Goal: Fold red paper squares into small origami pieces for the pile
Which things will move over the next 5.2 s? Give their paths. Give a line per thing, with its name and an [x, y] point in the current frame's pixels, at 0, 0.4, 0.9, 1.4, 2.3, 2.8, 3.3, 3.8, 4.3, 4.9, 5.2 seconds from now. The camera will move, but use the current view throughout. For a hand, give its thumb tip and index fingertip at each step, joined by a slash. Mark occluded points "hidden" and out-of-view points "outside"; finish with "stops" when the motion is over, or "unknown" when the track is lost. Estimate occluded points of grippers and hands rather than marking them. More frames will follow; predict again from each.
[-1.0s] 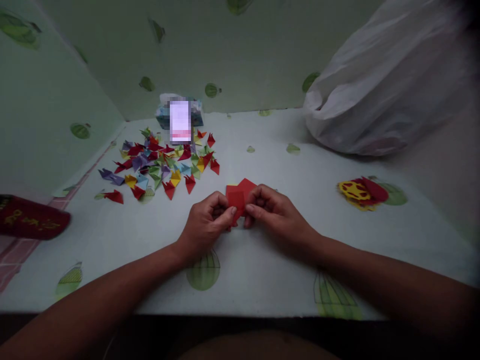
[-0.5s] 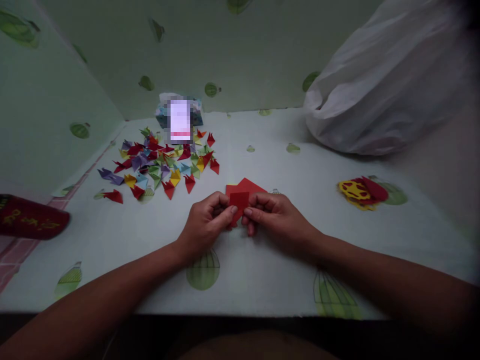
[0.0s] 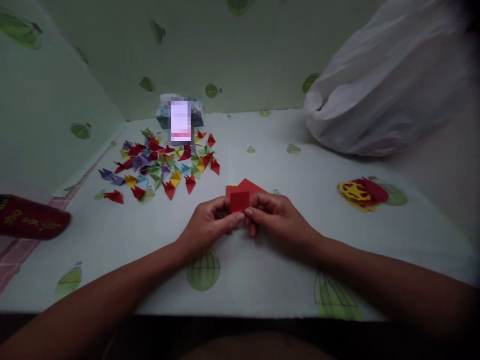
folded red paper square: [239, 202] [250, 193] [242, 200] [245, 197] [246, 195] [244, 197] stops
left hand: [246, 217]/[240, 217] [245, 214]/[238, 220] [244, 214]/[234, 226] [247, 213]/[234, 222] [240, 210]/[235, 217] [238, 213]/[234, 219] [243, 219]/[237, 208] [241, 215]/[238, 216] [240, 214]/[239, 215] [238, 217]/[236, 223] [239, 217]/[233, 222]
right hand: [242, 212]/[253, 219] [252, 194]/[261, 202] [241, 207]/[254, 217] [245, 200]/[257, 209] [246, 199]/[255, 204] [249, 202]/[250, 194] [247, 207]/[252, 212] [246, 207]/[253, 213] [246, 205]/[252, 211] [246, 208]/[254, 216] [246, 207]/[257, 206]

